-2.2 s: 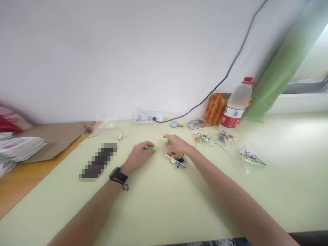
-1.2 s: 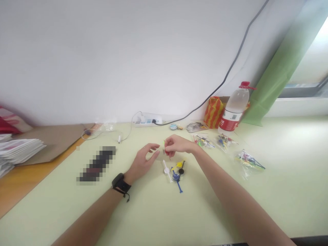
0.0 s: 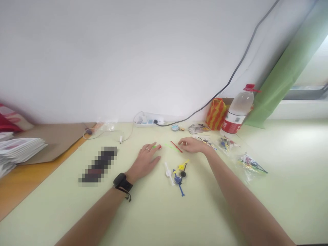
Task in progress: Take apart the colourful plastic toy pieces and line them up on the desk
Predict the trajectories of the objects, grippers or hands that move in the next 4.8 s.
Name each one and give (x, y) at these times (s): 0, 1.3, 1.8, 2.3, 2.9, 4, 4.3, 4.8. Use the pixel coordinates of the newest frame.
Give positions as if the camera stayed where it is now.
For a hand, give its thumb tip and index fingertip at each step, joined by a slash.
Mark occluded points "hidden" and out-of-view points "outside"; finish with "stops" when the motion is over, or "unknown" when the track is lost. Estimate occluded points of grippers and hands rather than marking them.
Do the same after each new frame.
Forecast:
white plastic disc: (168, 174) (168, 174) (168, 174) (170, 167) (162, 152) (154, 154) (153, 152) hidden
white plastic stick: (169, 174) (169, 174) (169, 174) (169, 167) (162, 155) (171, 152) stops
yellow plastic disc: (181, 167) (181, 167) (181, 167) (181, 167) (181, 167) (181, 167) (180, 166) (178, 153)
yellow plastic stick: (179, 168) (179, 168) (179, 168) (179, 168) (179, 168) (179, 168) (179, 169) (175, 149)
left hand: (159, 157)/(161, 146) (159, 157)/(164, 147) (160, 156)/(164, 149) (160, 157)/(164, 150) (162, 155)/(163, 148) (158, 157)/(157, 153) (156, 154)/(159, 147) (158, 160)/(161, 146)
right hand: (182, 147)/(179, 146) (173, 148)/(171, 148) (168, 161)/(177, 160) (165, 168)/(175, 166) (160, 147)/(162, 155) (178, 154)/(173, 154) (183, 170)/(178, 170) (177, 153)/(178, 155)

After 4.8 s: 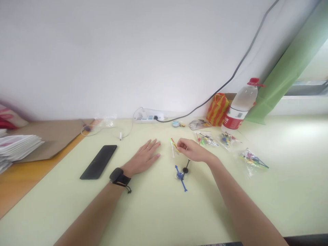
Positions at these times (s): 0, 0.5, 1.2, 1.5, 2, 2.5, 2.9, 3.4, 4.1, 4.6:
yellow plastic disc: (179, 149) (166, 150) (162, 157) (160, 150) (160, 149) (156, 148) stops
yellow plastic stick: (176, 146) (167, 149) (173, 144) (173, 144) stops
black plastic disc: (186, 170) (186, 170) (186, 170) (186, 170) (185, 169) (179, 156) (176, 157) (168, 154) (158, 161) (149, 153)
black plastic stick: (188, 165) (188, 165) (188, 165) (188, 165) (187, 164) (180, 156) (177, 157) (169, 156) (174, 151) (174, 153)
left hand: (159, 157)/(161, 143) (165, 155)/(166, 147) (163, 159)/(163, 158) (160, 153)/(162, 149) (159, 152)/(164, 146) (157, 149)/(160, 144) (161, 155)/(161, 144) (162, 152)/(166, 146) (160, 162)/(161, 162) (152, 154)/(150, 150)
right hand: (178, 150)/(180, 151) (165, 149)/(169, 149) (175, 149)/(170, 145) (178, 152)/(173, 153) (189, 173)/(186, 171) (181, 160)/(181, 157) (176, 159)/(178, 156) (171, 155)/(171, 152) (170, 147)/(173, 141) (180, 181)/(183, 176)

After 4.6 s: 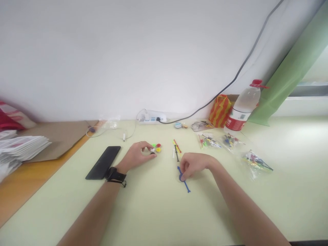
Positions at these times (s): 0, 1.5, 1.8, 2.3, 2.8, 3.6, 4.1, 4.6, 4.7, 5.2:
red plastic stick: (177, 146) (177, 146) hidden hidden hidden (169, 154) (168, 154) hidden hidden hidden
white plastic stick: (174, 152) hidden hidden (173, 153) (167, 157) (166, 156) (163, 157) (160, 158) (160, 158) hidden
yellow plastic stick: (177, 148) hidden hidden (176, 145) (168, 150) (166, 150) (166, 153) hidden hidden hidden
black plastic stick: (177, 154) hidden hidden (177, 151) (170, 161) (166, 154) (165, 153) (163, 158) stops
blue plastic disc: (182, 177) (164, 163) (160, 159) (158, 157) stops
blue plastic stick: (184, 181) (175, 154) (164, 154) (164, 154) (164, 154) (164, 154) (164, 154) (158, 159) (159, 159) hidden
left hand: (155, 155)/(153, 151) (165, 164)/(163, 164) (161, 160)/(162, 160) (163, 161)/(166, 156) (165, 162)/(167, 150) (160, 155)/(163, 144) (161, 155)/(158, 139) (160, 153)/(161, 143) (160, 153)/(161, 143) (162, 151)/(167, 143)
right hand: (183, 182)/(186, 177) (170, 154)/(169, 147) (170, 152)/(169, 141) (176, 153)/(174, 153) (168, 156)/(166, 152) (171, 164)/(166, 160) (165, 162)/(163, 156) (163, 163)/(158, 158) (162, 163)/(157, 158) (204, 143)/(207, 134)

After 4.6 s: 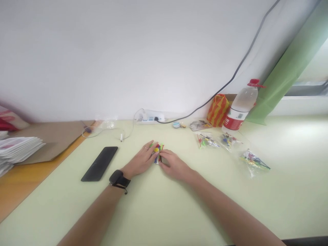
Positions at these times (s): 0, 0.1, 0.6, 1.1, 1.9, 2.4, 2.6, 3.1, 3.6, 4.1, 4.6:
clear plastic bag: (207, 141) (207, 141) (204, 140) (188, 150) (188, 144) (188, 129) (199, 119) hidden hidden hidden hidden
green plastic disc: hidden hidden hidden hidden (189, 145) (168, 152) (168, 152) (168, 152) (165, 155) (168, 137) (173, 127)
green plastic stick: hidden hidden hidden hidden hidden hidden (165, 163) (165, 163) (165, 163) (169, 140) (175, 127)
blue plastic disc: hidden hidden hidden hidden hidden (180, 150) (180, 150) (180, 150) (177, 150) (189, 154) (189, 154)
blue plastic stick: hidden hidden hidden hidden hidden (182, 148) (182, 148) (182, 148) (179, 150) (188, 152) (188, 152)
red disc-and-stick toy: hidden hidden hidden hidden (189, 150) (191, 159) stops
left hand: (158, 154)/(159, 143) (158, 154)/(159, 143) (160, 151)/(165, 143) (163, 155)/(168, 148) (170, 140)/(170, 138) (173, 148)/(172, 146) (175, 150)/(174, 148) (174, 153)/(174, 149) (169, 158)/(169, 154) (169, 144)/(170, 142) (174, 134)/(177, 124)
right hand: (161, 163)/(156, 159) (160, 164)/(155, 158) (202, 143)/(205, 134) (193, 146)/(195, 142) (191, 132)/(192, 134) (201, 118)/(198, 118) (204, 110)/(202, 108) (186, 133)/(182, 132) (179, 154)/(177, 155) (175, 141)/(175, 142) (172, 132)/(169, 129)

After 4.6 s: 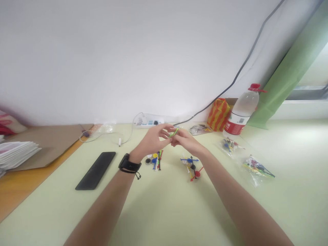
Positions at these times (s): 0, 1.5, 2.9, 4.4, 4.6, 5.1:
green plastic disc: (172, 135) (165, 154) stops
green plastic stick: (174, 133) (175, 156) stops
white plastic disc: (185, 162) (184, 162) (183, 141) (171, 155) stops
white plastic stick: (187, 166) (186, 167) (183, 144) (184, 152) stops
blue plastic disc: (190, 161) (190, 161) (190, 161) (190, 161) (190, 161) (198, 165)
left hand: (173, 140)/(177, 129) (168, 159)/(170, 154) (159, 153)/(159, 149) (174, 162)/(174, 161) (172, 160)/(172, 158) (168, 159)/(169, 154)
right hand: (172, 138)/(168, 135) (182, 162)/(183, 157) (178, 145)/(180, 144) (184, 152)/(182, 148) (193, 158)/(194, 156) (199, 165)/(202, 164)

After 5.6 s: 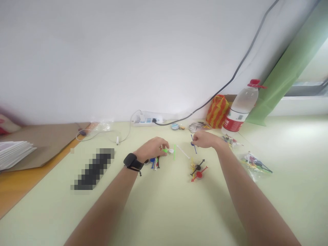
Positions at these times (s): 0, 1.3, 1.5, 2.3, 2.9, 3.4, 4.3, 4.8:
blue plastic disc: (193, 143) (172, 137) (170, 142) (166, 160) (165, 156) stops
blue plastic stick: (194, 143) (172, 141) (179, 142) (183, 150) stops
yellow plastic disc: (193, 167) (193, 167) (193, 167) (192, 166) (188, 142) (184, 140) (173, 135) (174, 137)
yellow plastic stick: (193, 164) (193, 164) (193, 164) (192, 164) (191, 146) (185, 141) (175, 137) (175, 138)
left hand: (167, 155)/(168, 150) (173, 142)/(174, 140) (170, 148)/(170, 146) (164, 164)/(166, 161) (167, 154)/(166, 149) (167, 156)/(167, 149) (173, 136)/(175, 135) (174, 140)/(177, 140)
right hand: (194, 146)/(198, 146) (175, 139)/(175, 138) (176, 141)/(173, 142) (195, 164)/(196, 162) (188, 147)/(191, 145) (181, 146)/(184, 143) (175, 135)/(171, 128) (175, 139)/(175, 136)

